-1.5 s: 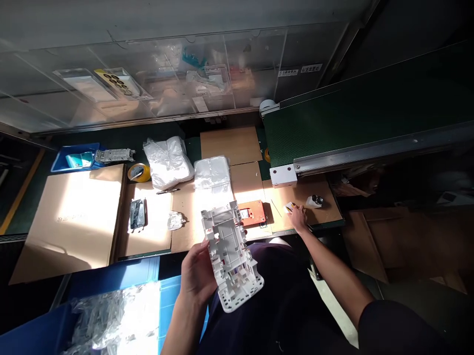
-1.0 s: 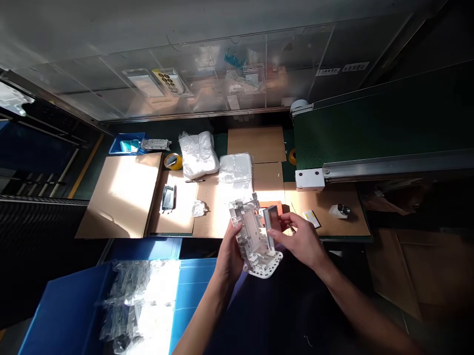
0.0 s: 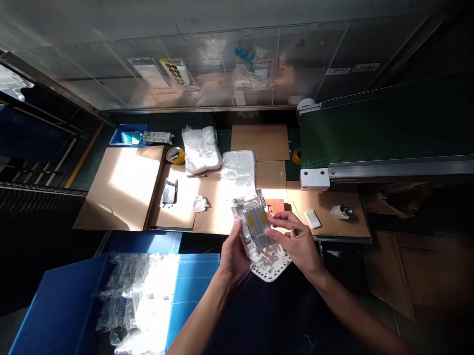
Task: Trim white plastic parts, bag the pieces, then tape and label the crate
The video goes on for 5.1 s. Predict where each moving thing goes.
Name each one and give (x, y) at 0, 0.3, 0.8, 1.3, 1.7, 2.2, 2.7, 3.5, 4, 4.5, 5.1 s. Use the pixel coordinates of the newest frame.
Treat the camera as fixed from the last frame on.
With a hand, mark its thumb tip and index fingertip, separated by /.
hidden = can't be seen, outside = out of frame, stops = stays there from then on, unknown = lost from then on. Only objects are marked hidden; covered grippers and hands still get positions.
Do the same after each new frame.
white plastic housing: (260, 237) (258, 237) (262, 242) (266, 239) (268, 243) (268, 247) (267, 248) (268, 248) (255, 246) (236, 249) (235, 250)
gray plate with yellow strips: (258, 227) (256, 227) (259, 229) (266, 232) (267, 234) (267, 238) (265, 239) (267, 242) (251, 239) (226, 235) (225, 236)
trimming knife with pale handle: (290, 234) (290, 234) (294, 234) (290, 230) (288, 243) (289, 246) (287, 246) (288, 249) (297, 231) stops
left hand: (244, 218)/(254, 209) (243, 221)/(248, 208) (242, 223)/(257, 216) (260, 229)/(255, 211) (278, 252)/(253, 216) (279, 255)/(253, 219) (277, 255)/(257, 225) (277, 257)/(262, 236) (266, 251)/(250, 230) (234, 242)/(236, 232) (235, 246)/(236, 235)
right hand: (267, 231)/(267, 219) (266, 231)/(265, 220) (269, 230)/(269, 221) (272, 236)/(268, 223) (272, 248)/(270, 229) (273, 250)/(269, 233) (271, 250)/(268, 233) (271, 253)/(270, 235) (288, 230)/(282, 225) unknown

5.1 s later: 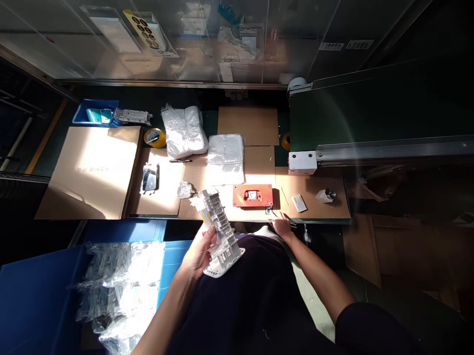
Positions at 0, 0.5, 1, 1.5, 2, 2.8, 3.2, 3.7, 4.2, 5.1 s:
white plastic housing: (218, 233) (220, 234) (217, 231) (222, 235) (224, 236) (226, 231) (227, 228) (218, 222) (229, 217) (256, 195)
gray plate with yellow strips: (207, 219) (209, 222) hidden hidden hidden hidden hidden hidden (223, 214) hidden
trimming knife with pale handle: (281, 218) (284, 212) (282, 211) (260, 246) (262, 243) (263, 236) (263, 230) (270, 226) (270, 221) hidden
black square gasket: (269, 211) (269, 211) (270, 205) (222, 240) (225, 235) (227, 230) (228, 226) (218, 218) hidden hidden
left hand: (217, 228)/(219, 219) (220, 227)/(221, 219) (224, 232)/(217, 219) (224, 241)/(216, 235) (226, 240)/(218, 232) (227, 235)/(220, 226) (227, 232)/(221, 224) (226, 226)/(219, 218) (223, 216)/(219, 205) (208, 228)/(208, 222)
right hand: (272, 220)/(272, 214) (270, 211)/(273, 211) (278, 210)/(274, 208) (234, 241)/(242, 214) (235, 237)/(245, 211) (236, 230)/(247, 205) (236, 227)/(248, 201) (248, 219)/(252, 201) (256, 230)/(254, 197) (267, 201)/(263, 179)

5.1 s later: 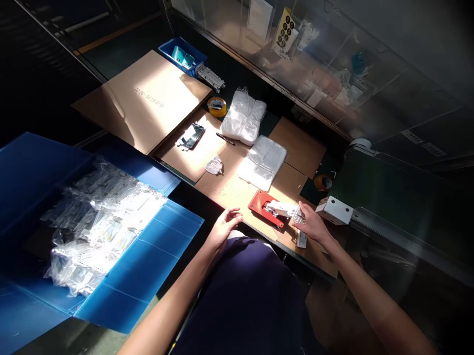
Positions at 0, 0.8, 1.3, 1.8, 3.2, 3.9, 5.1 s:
white plastic housing: (285, 211) (274, 211) (279, 202) (228, 213) (205, 241) (216, 246) (201, 232)
gray plate with yellow strips: hidden hidden hidden (226, 206) (204, 232) (215, 237) (200, 224)
trimming knife with pale handle: hidden (306, 224) hidden hidden hidden (258, 219) (289, 235)
clear plastic bag: hidden hidden hidden (260, 161) (259, 164) (259, 212) (272, 217)
left hand: (244, 216)/(240, 210) (234, 207)/(232, 203) (241, 206)/(237, 201) (229, 200)/(230, 190) (211, 235)/(223, 210) (218, 238)/(231, 219) (209, 229)/(212, 214)
right hand: (293, 223)/(298, 202) (275, 223)/(276, 204) (282, 213)/(292, 193) (262, 176)/(264, 182) (261, 173)/(262, 175) (236, 218)/(239, 223) (289, 206)/(282, 217)

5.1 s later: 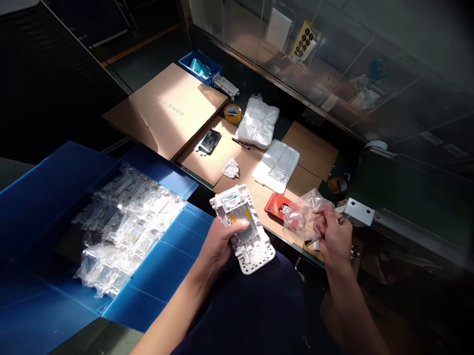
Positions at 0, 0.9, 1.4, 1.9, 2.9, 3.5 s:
white plastic housing: (243, 229) (263, 246) (259, 243) (260, 235) (260, 232) (252, 223)
gray plate with yellow strips: (241, 222) (277, 238) hidden hidden hidden (250, 215)
trimming knife with pale handle: (326, 232) (307, 216) (295, 258) (283, 264) hidden (308, 256)
clear plastic bag: (305, 215) (325, 179) (276, 221) (274, 226) (260, 239) (261, 239)
left hand: (251, 226)/(249, 212) (278, 254)/(274, 205) (269, 227)/(262, 214) (251, 215)/(249, 229) (243, 206)/(251, 214) (260, 228)/(254, 211)
right hand: (324, 205)/(316, 215) (292, 210)/(282, 214) (280, 250)/(273, 248) (269, 263)/(274, 265) unknown

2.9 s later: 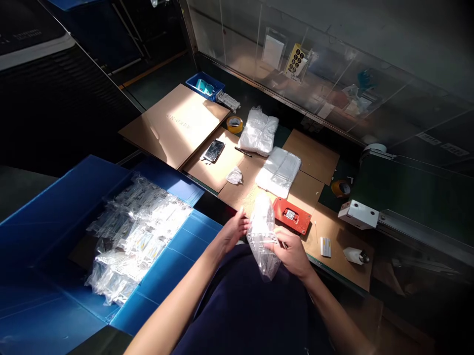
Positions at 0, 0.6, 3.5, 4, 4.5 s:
white plastic housing: (262, 232) (254, 224) hidden hidden hidden
trimming knife with pale handle: hidden (309, 253) hidden hidden outside
left hand: (245, 208)/(253, 215) (262, 228)/(257, 212) unknown

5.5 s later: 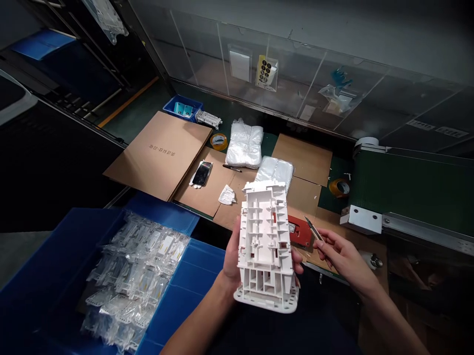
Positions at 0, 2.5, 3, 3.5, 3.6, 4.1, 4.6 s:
white plastic housing: (266, 247) hidden hidden (250, 230) (257, 231) (295, 252) (312, 267)
trimming knife with pale handle: (318, 236) (323, 250) (322, 249) (328, 225) (327, 227) (351, 249) (343, 262)
right hand: (315, 240)/(310, 232) (343, 261)/(313, 248) (331, 259)/(318, 249) (338, 236)/(324, 224) (333, 232)/(321, 228) (345, 262)/(329, 252) (347, 354)/(313, 306)

